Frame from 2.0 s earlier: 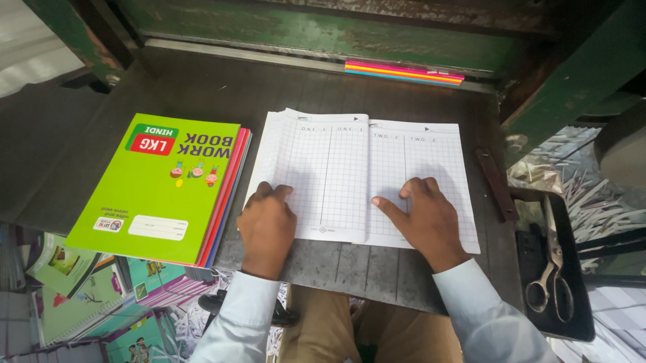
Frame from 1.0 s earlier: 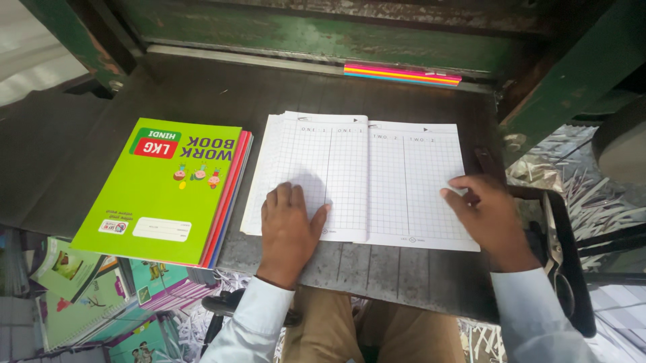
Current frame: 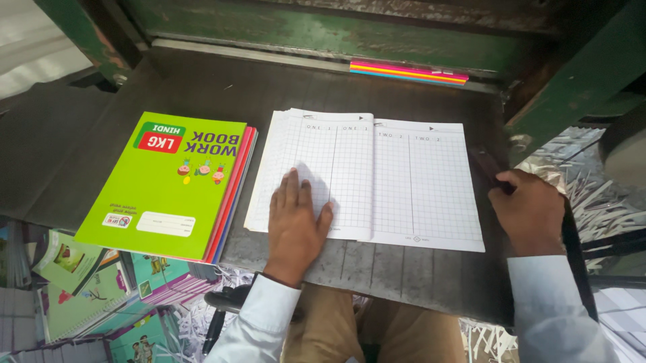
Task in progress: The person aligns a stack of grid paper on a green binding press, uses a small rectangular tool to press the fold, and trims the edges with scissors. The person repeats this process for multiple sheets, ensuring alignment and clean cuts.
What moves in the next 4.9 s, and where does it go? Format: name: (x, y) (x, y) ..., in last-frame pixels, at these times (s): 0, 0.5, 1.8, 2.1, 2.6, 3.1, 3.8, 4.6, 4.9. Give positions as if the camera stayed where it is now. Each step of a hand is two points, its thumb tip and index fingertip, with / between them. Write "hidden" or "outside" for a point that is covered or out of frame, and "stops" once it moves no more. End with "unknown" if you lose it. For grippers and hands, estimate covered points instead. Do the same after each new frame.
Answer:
dark brown rectangular tool: (497, 176) (407, 175) (373, 179) (373, 170) (373, 157) (373, 142) (373, 129) (373, 117) (374, 120)
left hand: (329, 205)/(303, 182) (337, 206)/(304, 183) (344, 209)/(322, 178) stops
right hand: (494, 190)/(501, 174) (418, 199)/(415, 178) (392, 196)/(379, 187) (391, 186)/(378, 180) (390, 171)/(377, 166) (390, 159)/(377, 152) (388, 143)/(376, 135) (389, 131)/(377, 120) (391, 132)/(382, 116)

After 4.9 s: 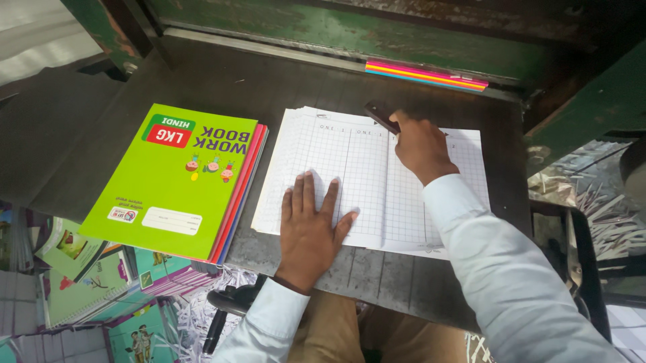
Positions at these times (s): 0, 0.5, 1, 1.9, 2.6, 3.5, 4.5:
dark brown rectangular tool: (389, 123) (383, 136) (382, 143) (381, 164) (381, 178) (382, 190) (381, 211)
left hand: (354, 215)/(333, 181) (352, 215)/(331, 180) (347, 210)/(332, 179) (340, 208)/(329, 178) (338, 207)/(328, 178) (338, 221)/(326, 180) (341, 247)/(323, 184)
right hand: (403, 136)/(394, 118) (399, 150)/(389, 129) (397, 156)/(387, 139) (399, 177)/(388, 157) (399, 191)/(389, 173) (402, 202)/(389, 183) (404, 222)/(390, 202)

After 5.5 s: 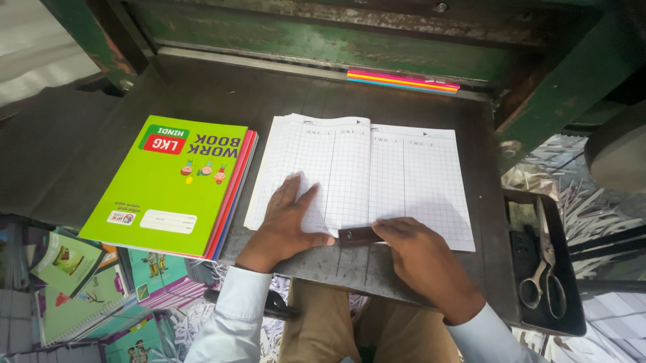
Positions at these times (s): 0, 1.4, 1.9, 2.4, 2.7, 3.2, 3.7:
dark brown rectangular tool: (369, 235) (420, 197) (481, 191) (486, 190) stops
left hand: (331, 245)/(312, 187) (334, 246)/(312, 185) (374, 251)/(341, 184) (407, 249)/(404, 212) (408, 247)/(403, 216) (403, 232)/(400, 232) (406, 234)/(402, 236)
right hand: (395, 242)/(377, 224) (435, 213)/(432, 192) (479, 202)/(488, 192) (478, 200)/(488, 198) (481, 199)/(485, 201) (482, 196)/(488, 197) (482, 200)/(481, 198)

